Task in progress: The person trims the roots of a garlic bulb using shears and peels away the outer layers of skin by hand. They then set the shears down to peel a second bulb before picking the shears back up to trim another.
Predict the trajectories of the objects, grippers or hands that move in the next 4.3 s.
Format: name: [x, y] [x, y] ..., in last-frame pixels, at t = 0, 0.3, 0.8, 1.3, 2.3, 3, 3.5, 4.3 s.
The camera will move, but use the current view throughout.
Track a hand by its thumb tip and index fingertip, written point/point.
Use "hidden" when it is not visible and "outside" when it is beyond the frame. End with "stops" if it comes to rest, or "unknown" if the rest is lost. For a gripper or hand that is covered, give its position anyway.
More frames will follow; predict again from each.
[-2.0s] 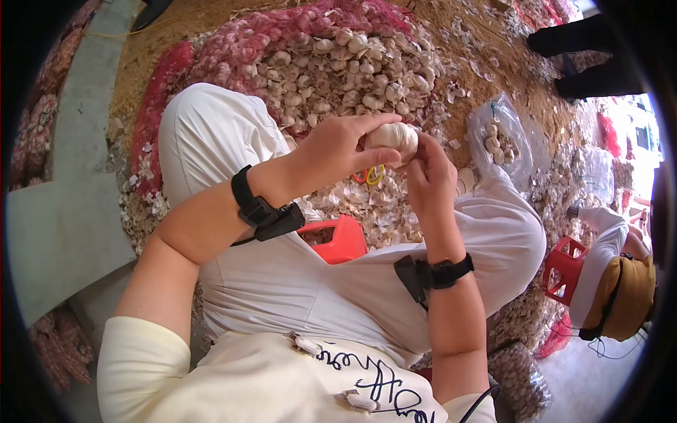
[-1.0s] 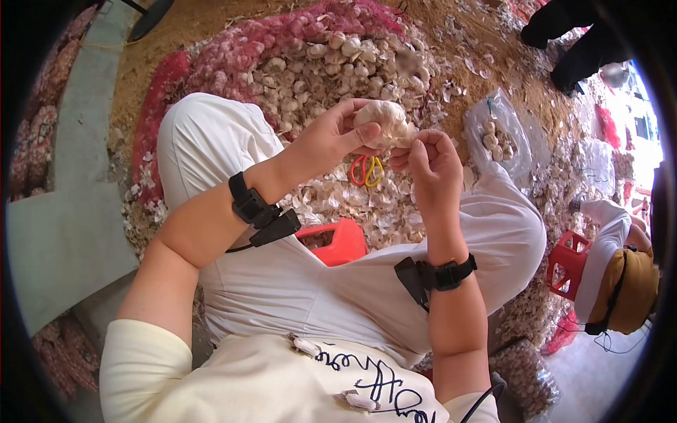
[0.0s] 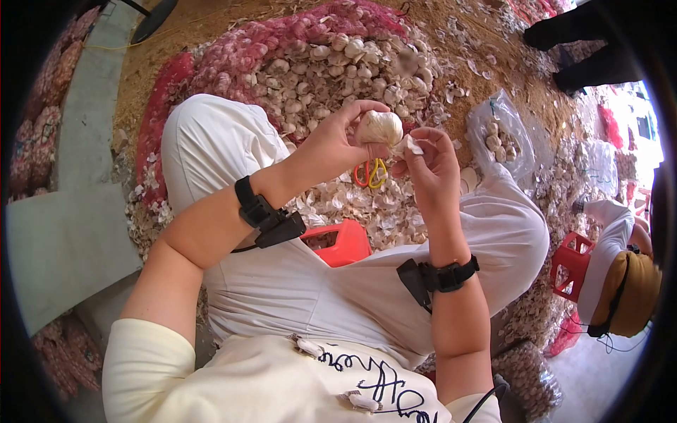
white garlic bulb: [379, 129] [377, 128] [387, 135] [375, 129] [384, 137] [383, 141] [390, 135] [392, 137]
left hand: [389, 151]/[386, 111] [386, 152]/[390, 112] [383, 154]/[396, 122] [377, 127]/[381, 107] [382, 136]/[387, 114] [385, 146]/[386, 117] [393, 156]/[396, 115] [392, 160]/[395, 116]
right hand: [409, 147]/[411, 135] [408, 140]/[400, 142] [401, 153]/[390, 155] [400, 151]/[389, 155] [393, 153]/[399, 124] [402, 155]/[398, 131] [408, 141]/[400, 118] [407, 152]/[405, 125]

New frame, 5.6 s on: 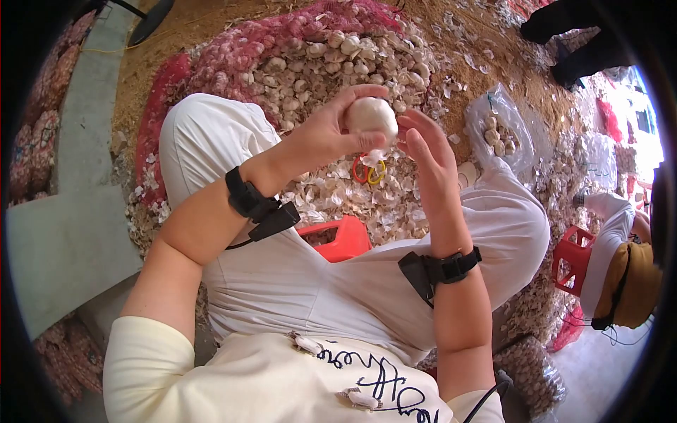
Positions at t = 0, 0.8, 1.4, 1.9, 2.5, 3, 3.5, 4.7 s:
white garlic bulb: [371, 121] [386, 140] [387, 145] [386, 145] [392, 137] [382, 147] [384, 145] [386, 136]
left hand: [386, 139]/[384, 96] [391, 170]/[393, 118] [389, 176]/[396, 123] [390, 179]/[394, 122] [390, 152]/[393, 114] [378, 130]/[378, 124] [369, 144]/[376, 125] [387, 160]/[387, 124]
right hand: [406, 138]/[408, 112] [424, 131]/[417, 127] [409, 133]/[408, 125] [415, 136]/[416, 129] [405, 136]/[392, 112] [405, 138]/[376, 129] [387, 145]/[389, 126] [390, 146]/[388, 120]

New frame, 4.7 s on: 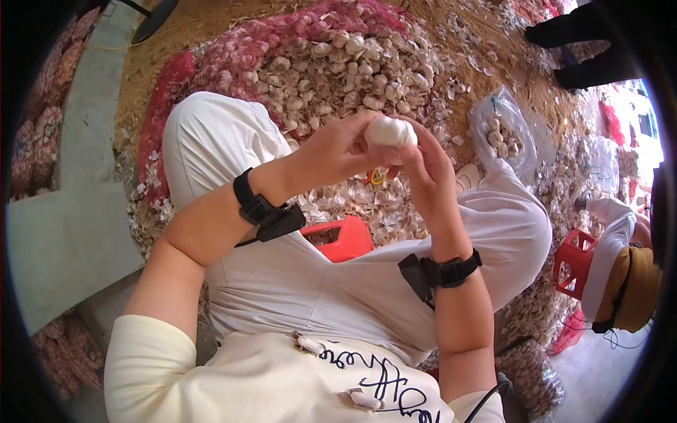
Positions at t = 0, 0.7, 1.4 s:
left hand: [392, 161]/[392, 124] [384, 152]/[398, 112] [384, 155]/[387, 142]
right hand: [395, 147]/[393, 121] [395, 152]/[414, 107] [487, 144]/[472, 139]

